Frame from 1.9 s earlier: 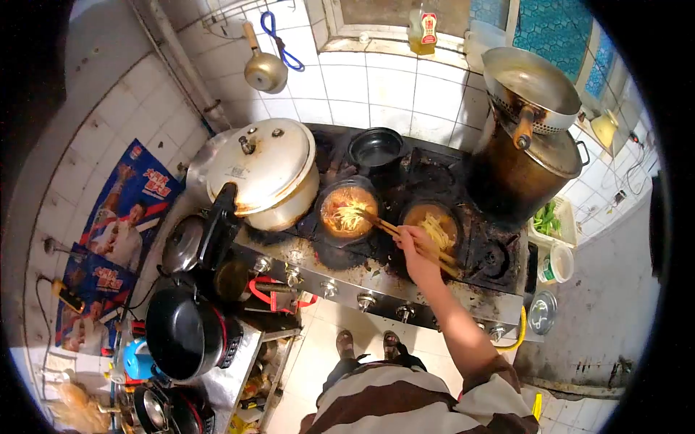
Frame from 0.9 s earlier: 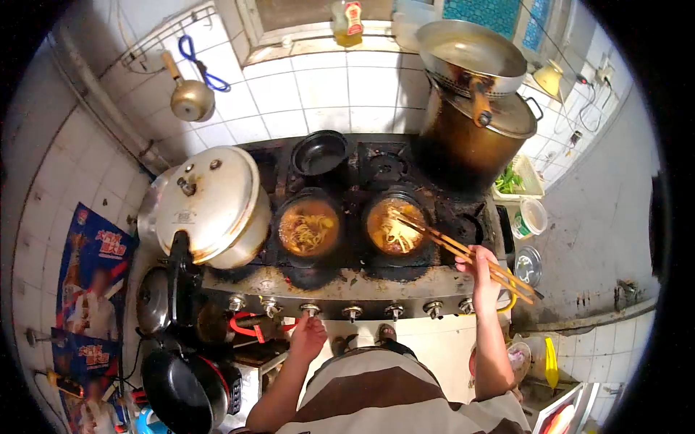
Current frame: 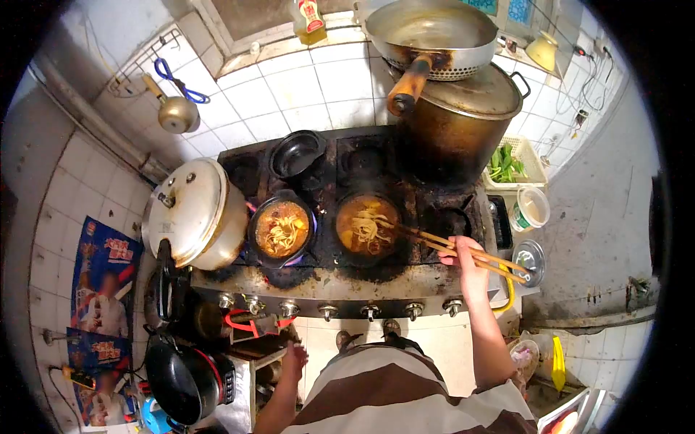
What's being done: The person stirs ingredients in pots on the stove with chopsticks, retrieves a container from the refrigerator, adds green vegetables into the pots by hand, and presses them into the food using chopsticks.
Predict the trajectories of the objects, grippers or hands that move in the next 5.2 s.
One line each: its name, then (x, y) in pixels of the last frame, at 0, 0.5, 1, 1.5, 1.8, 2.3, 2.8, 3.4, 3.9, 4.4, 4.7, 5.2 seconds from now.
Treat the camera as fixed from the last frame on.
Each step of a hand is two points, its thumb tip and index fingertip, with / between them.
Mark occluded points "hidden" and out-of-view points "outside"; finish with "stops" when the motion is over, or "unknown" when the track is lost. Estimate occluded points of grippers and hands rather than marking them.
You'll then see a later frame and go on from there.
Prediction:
pair of long wooden chopsticks: (454, 248) (457, 253) (445, 256) (451, 255) (438, 257) (338, 258) (334, 258) (309, 259) (323, 256) (329, 263) (342, 274) (345, 264)
left hand: (288, 342)/(302, 349) (298, 365)/(306, 374) (299, 361)/(306, 370) (300, 359)/(306, 367) (299, 362)/(305, 369) (295, 376)/(298, 382) (282, 369)/(286, 375) (276, 372)/(283, 377) (279, 372)/(283, 379) stops
right hand: (459, 240)/(449, 239) (452, 242)/(444, 241) (441, 250)/(435, 248) (447, 243)/(438, 241) (446, 253)/(438, 251) (320, 250)/(319, 245) (323, 252)/(323, 247) (292, 251)/(292, 242) (312, 252)/(311, 246) (317, 258)/(316, 253) (325, 262)/(324, 258) (329, 253)/(328, 247)

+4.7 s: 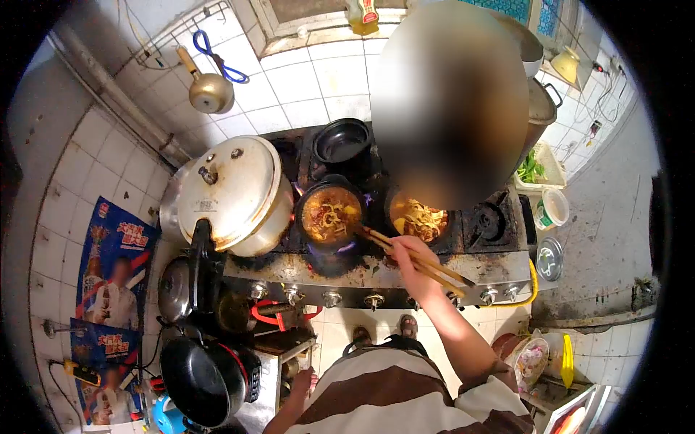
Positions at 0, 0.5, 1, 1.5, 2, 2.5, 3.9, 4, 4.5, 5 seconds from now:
pair of long wooden chopsticks: (413, 258) (413, 248) (396, 240) (475, 250) (505, 257) (492, 256) (491, 251) stops
left hand: (312, 368)/(314, 372) (312, 366)/(314, 371) (310, 365)/(312, 373) (312, 364)/(312, 371) (329, 358)/(329, 364) (338, 363)/(338, 369) (353, 376)/(352, 377) (351, 374)/(351, 376) (344, 372)/(345, 376) (341, 371)/(341, 374)
right hand: (397, 246)/(395, 241) (398, 238)/(395, 232) (383, 229)/(382, 223) (470, 241)/(463, 238) (495, 243)/(489, 240) (486, 244)/(481, 240) (477, 243)/(469, 239) (475, 246)/(468, 243) (483, 246)/(475, 242) (487, 240)/(479, 238)

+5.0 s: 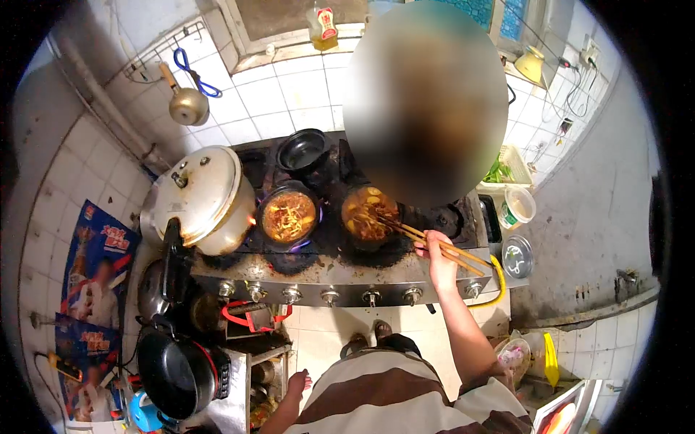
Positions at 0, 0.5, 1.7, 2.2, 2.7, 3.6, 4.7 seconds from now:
pair of long wooden chopsticks: (434, 243) (460, 248) (572, 302) (554, 306) (505, 295) (399, 255) (342, 236)
left hand: (308, 371)/(309, 374) (315, 368)/(315, 371) (362, 349)/(361, 345) (357, 353)/(355, 350) (359, 349)/(356, 353) (307, 371)/(309, 376) (300, 368)/(300, 374)
right hand: (433, 234)/(427, 233) (453, 237)/(445, 234) (582, 275)/(579, 286) (567, 268)/(565, 277) (535, 265)/(529, 271) (405, 248)/(398, 247) (330, 227)/(330, 223)

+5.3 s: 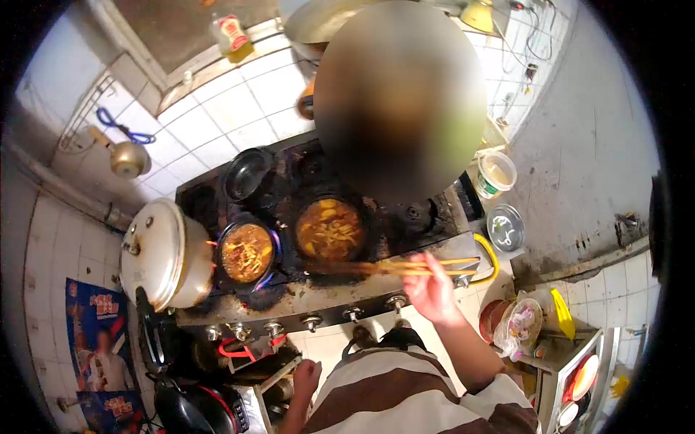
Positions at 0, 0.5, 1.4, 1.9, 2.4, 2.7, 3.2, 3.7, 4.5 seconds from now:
pair of long wooden chopsticks: (393, 267) (556, 264) (548, 201) (503, 152) (455, 157) (455, 157) (455, 157) (455, 157) hidden
clear plastic tub of potato pieces: (495, 174) (489, 178) (479, 184) (483, 175) (494, 172) (492, 172) (524, 171) (561, 260) (552, 398)
metal stove knob: (352, 315) (352, 315) (352, 315) (352, 315) (352, 315) (352, 315) (352, 315) (362, 314) (489, 389)
left hand: (319, 365)/(315, 370) (472, 271)/(471, 267) (494, 177)/(487, 184) (516, 175)/(505, 174) (512, 175)/(506, 179) (511, 180)/(506, 185) (493, 230)/(487, 227) (345, 319)/(362, 320) (530, 365)/(529, 362)
right hand: (431, 256)/(417, 261) (562, 235)/(561, 246) (571, 206)/(567, 203) (510, 150)/(506, 146) (503, 145)/(503, 135) (508, 173)/(506, 176) (542, 175)/(538, 177) (577, 270)/(574, 271) (552, 413)/(551, 412)

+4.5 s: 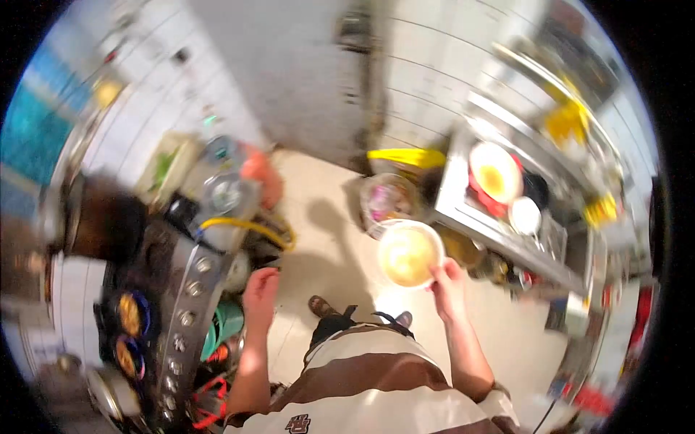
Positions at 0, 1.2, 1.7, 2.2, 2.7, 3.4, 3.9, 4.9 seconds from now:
clear plastic tub of potato pieces: (410, 255) (586, 258) (603, 255) (604, 249) (604, 235) (607, 229) (596, 234) (597, 237)
left hand: (272, 277)/(275, 274) (593, 270)/(591, 276) (595, 257)/(596, 261) (597, 251)/(597, 253) (609, 209)/(606, 205) (635, 221)/(633, 213) (636, 221)/(633, 208) (635, 222)/(636, 208)
right hand: (432, 267)/(434, 266) (595, 260)/(594, 271) (600, 245)/(606, 246) (604, 243)/(605, 243) (609, 240)/(605, 244) (612, 232)/(608, 235) (602, 239)/(599, 241) (601, 245)/(598, 249)

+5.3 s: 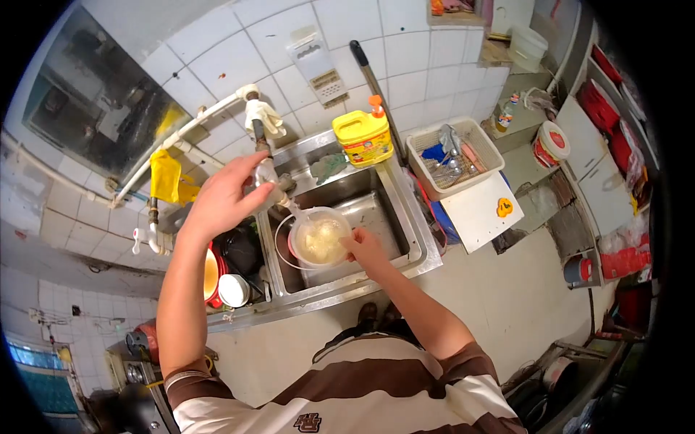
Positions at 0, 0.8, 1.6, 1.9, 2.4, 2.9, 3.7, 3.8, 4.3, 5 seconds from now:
clear plastic tub of potato pieces: (321, 238) (583, 281) (603, 168) (596, 123) (583, 73) (556, 16) hidden hidden hidden hidden
left hand: (267, 189)/(264, 155) (580, 267)/(574, 264) (602, 171)/(600, 169) (598, 124)/(594, 123) (589, 76)/(584, 75) (560, 17)/(559, 18) unknown
right hand: (343, 240)/(349, 243) (588, 286)/(589, 286) (613, 159)/(611, 163) (603, 104)/(602, 107) (566, 25)/(563, 25) unknown

